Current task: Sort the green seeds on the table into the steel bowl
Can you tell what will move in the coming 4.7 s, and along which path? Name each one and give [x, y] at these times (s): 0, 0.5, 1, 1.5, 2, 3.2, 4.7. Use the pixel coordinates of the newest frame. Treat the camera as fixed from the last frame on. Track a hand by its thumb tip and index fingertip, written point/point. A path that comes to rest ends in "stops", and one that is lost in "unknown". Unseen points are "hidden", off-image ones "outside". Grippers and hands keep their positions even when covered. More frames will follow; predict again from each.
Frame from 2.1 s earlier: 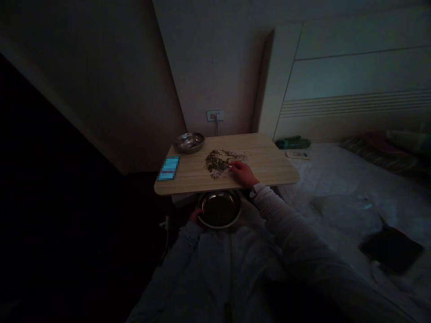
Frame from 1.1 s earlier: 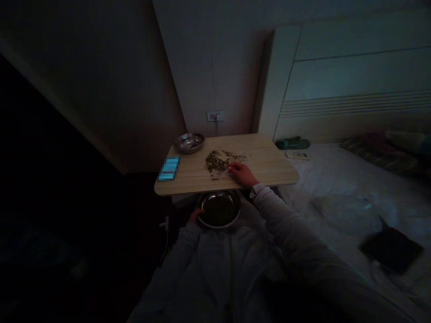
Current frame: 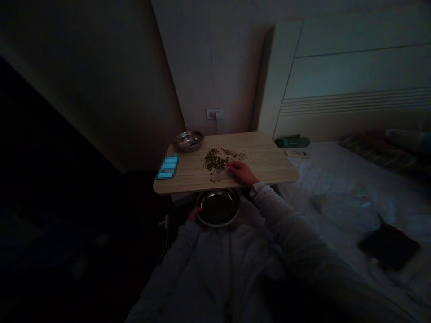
clear plastic scraper: [219, 174] [217, 174] [217, 175] [217, 176] [216, 177] [225, 165] [231, 163]
right hand: [229, 170]/[225, 167] [228, 169]/[224, 167] [227, 170]/[223, 168] [227, 171]/[222, 169] [226, 173]/[221, 171] [231, 167]/[228, 163] [236, 165]/[233, 161]

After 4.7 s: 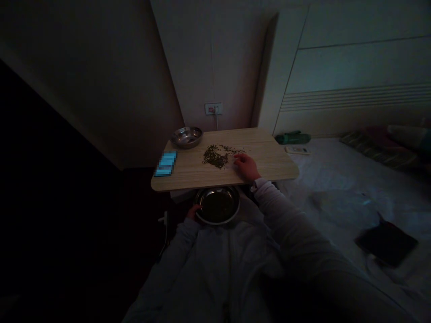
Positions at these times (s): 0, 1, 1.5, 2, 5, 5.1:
clear plastic scraper: [230, 160] [229, 159] [227, 160] [225, 161] [222, 164] [222, 164]

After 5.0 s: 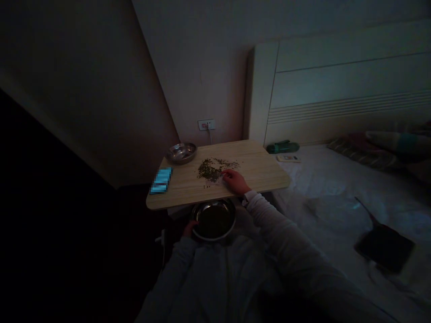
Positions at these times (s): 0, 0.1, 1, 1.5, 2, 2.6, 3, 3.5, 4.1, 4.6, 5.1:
steel bowl with green seeds: [213, 220] [214, 220] [213, 219] [212, 219] [210, 219] [208, 219] [204, 221] [205, 221] [216, 217] stops
clear plastic scraper: [216, 178] [217, 178] [210, 181] [206, 184] [206, 187] [203, 186] [197, 189] [210, 175] [226, 173] stops
right hand: [224, 177]/[220, 175] [225, 177]/[221, 173] [219, 178]/[216, 175] [216, 182]/[213, 178] [216, 186]/[212, 182] [212, 183]/[208, 179] [207, 184]/[201, 182] [217, 177]/[213, 175] [232, 172]/[229, 169] stops

